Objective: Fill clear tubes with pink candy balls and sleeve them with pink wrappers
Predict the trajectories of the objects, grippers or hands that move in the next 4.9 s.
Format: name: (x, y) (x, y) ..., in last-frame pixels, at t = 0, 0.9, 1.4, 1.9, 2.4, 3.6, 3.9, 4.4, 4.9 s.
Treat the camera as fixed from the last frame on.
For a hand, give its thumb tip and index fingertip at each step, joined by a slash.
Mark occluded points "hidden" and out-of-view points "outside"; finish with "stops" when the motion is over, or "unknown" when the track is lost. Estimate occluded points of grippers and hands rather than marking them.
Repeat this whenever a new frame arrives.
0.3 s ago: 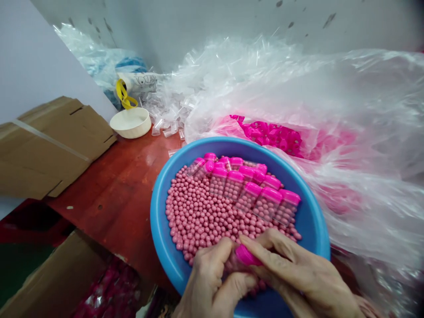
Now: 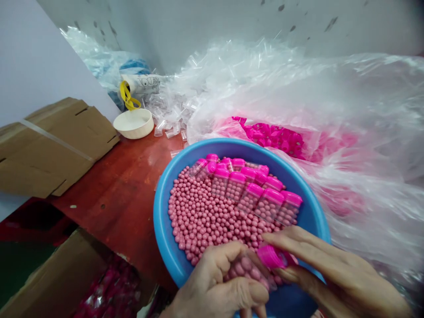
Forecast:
clear tube of pink candy balls: (249, 270) (245, 272) (248, 270) (246, 270) (238, 267) (243, 268) (247, 274) (242, 263) (240, 271)
pink flip-top cap: (272, 257) (266, 272) (259, 260) (257, 257) (249, 256) (260, 262) (266, 271) (252, 240) (254, 246)
left hand: (281, 291)/(262, 288) (274, 280)/(270, 286) (257, 284)/(263, 256) (266, 292)/(263, 259) (261, 282)/(264, 277) (252, 280)/(257, 270) (262, 287)/(265, 283) (245, 240)/(255, 261) (243, 239)/(256, 259)
right hand: (273, 270)/(256, 246) (274, 291)/(260, 289) (270, 276)/(260, 260) (266, 272)/(264, 260) (263, 272)/(251, 251) (277, 277)/(259, 255) (273, 282)/(265, 258) (268, 246)/(251, 229) (261, 252)/(242, 236)

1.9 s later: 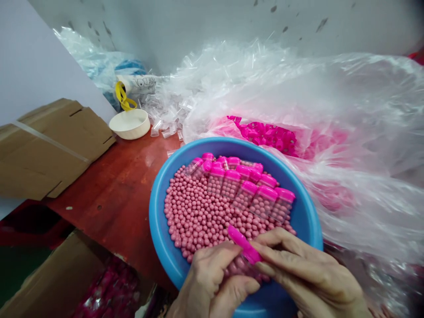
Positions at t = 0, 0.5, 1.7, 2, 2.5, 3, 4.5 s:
clear tube of pink candy balls: (239, 265) (232, 262) (237, 263) (241, 269) (235, 258) (233, 265) (225, 254)
pink flip-top cap: (249, 252) (242, 251) (253, 257) (257, 264) (243, 235) (245, 240) (233, 243)
left hand: (258, 285)/(256, 254) (254, 276)/(257, 271) (246, 274)/(251, 265) (255, 281)/(258, 277) (238, 235)/(247, 255) (236, 235)/(249, 254) (241, 258)/(238, 254)
right hand: (259, 266)/(254, 254) (255, 266)/(243, 246) (269, 271)/(252, 250) (265, 275)/(255, 252) (259, 241)/(241, 223) (252, 245)/(233, 231) (247, 254)/(237, 232)

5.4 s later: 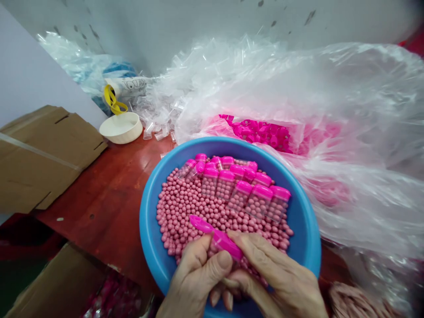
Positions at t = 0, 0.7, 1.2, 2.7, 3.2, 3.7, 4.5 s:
clear tube of pink candy balls: (218, 257) (229, 276) (228, 285) (233, 268) (230, 271) (231, 273) (239, 282)
pink flip-top cap: (227, 246) (245, 270) (241, 280) (256, 262) (248, 263) (250, 267) (263, 292)
left hand: (230, 247)/(236, 259) (253, 281)/(252, 283) (253, 293)/(258, 285) (259, 298)/(249, 266) (240, 280)/(240, 261) (245, 282)/(247, 270) (263, 301)/(265, 298)
right hand: (236, 271)/(239, 237) (239, 236)/(251, 273) (229, 239)/(203, 240) (264, 290)/(249, 238) (254, 277)/(243, 235) (251, 278)/(233, 237) (227, 230)/(210, 246)

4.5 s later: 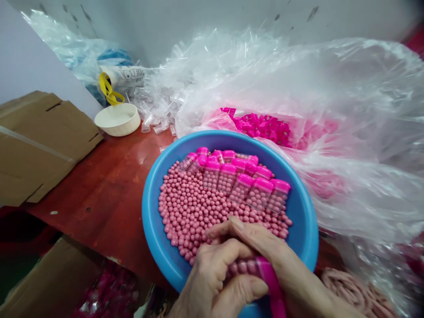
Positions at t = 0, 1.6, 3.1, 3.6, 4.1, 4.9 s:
clear tube of pink candy balls: (244, 268) (232, 249) (227, 247) (227, 255) (219, 241) (242, 285)
pink flip-top cap: (268, 276) (254, 245) (236, 232) (230, 240) (229, 227) (263, 292)
left hand: (268, 284)/(269, 281) (241, 244)/(241, 240) (233, 254)/(226, 217) (229, 261)/(228, 241) (249, 245)/(238, 237) (290, 308)/(287, 303)
right hand: (231, 220)/(214, 235) (258, 260)/(242, 221) unknown

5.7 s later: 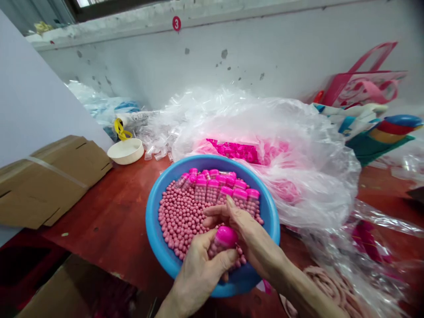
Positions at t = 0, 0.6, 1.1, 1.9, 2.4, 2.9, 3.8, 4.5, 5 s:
clear tube of pink candy balls: (217, 247) (214, 255) (222, 260) (223, 255) (207, 238) (204, 246) (203, 238) (198, 235) (211, 237)
pink flip-top cap: (226, 236) (224, 252) (231, 257) (233, 247) (212, 226) (200, 226) (206, 218) (202, 216) (213, 220)
beige-pink cloth: (328, 290) (328, 290) (328, 290) (328, 290) (318, 312) (332, 308) (338, 294) (373, 311) (373, 311)
left hand: (238, 250)/(234, 255) (238, 260)/(231, 249) (230, 252)/(238, 237) (249, 273)/(246, 244) (232, 234)/(225, 235) (222, 227)/(220, 226) (213, 221)/(207, 208) (200, 216)/(207, 219) (222, 232)/(222, 221)
right hand: (226, 198)/(205, 215) (221, 247)/(200, 221) (209, 216)/(199, 229) (223, 206)/(207, 216) (309, 233)/(289, 231) (311, 295)/(318, 277) (299, 284)/(294, 269) (271, 267)/(264, 267) (279, 272)/(264, 260)

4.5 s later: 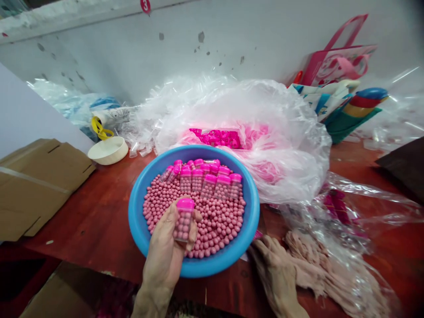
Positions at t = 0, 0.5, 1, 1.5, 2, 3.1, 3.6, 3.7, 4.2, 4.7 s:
clear tube of pink candy balls: (183, 223) (196, 224) (211, 199) stops
pink flip-top cap: (185, 205) (197, 208) (216, 188) stops
pink printed wrapper sleeve: (252, 242) (252, 242) (256, 240) (264, 242) (268, 249) (323, 259) (328, 274) (322, 279) (312, 272) (312, 270)
left hand: (180, 204)/(189, 207) (203, 217)/(205, 207) (214, 203)/(213, 178) unknown
right hand: (254, 244)/(250, 245) (262, 247)/(250, 239) (266, 249)/(258, 242) (274, 253)/(268, 250) (271, 250)/(267, 241) (312, 250)/(308, 242) (319, 261)/(305, 248) (314, 269)/(306, 257) (297, 277)/(289, 274) (296, 279)/(298, 272)

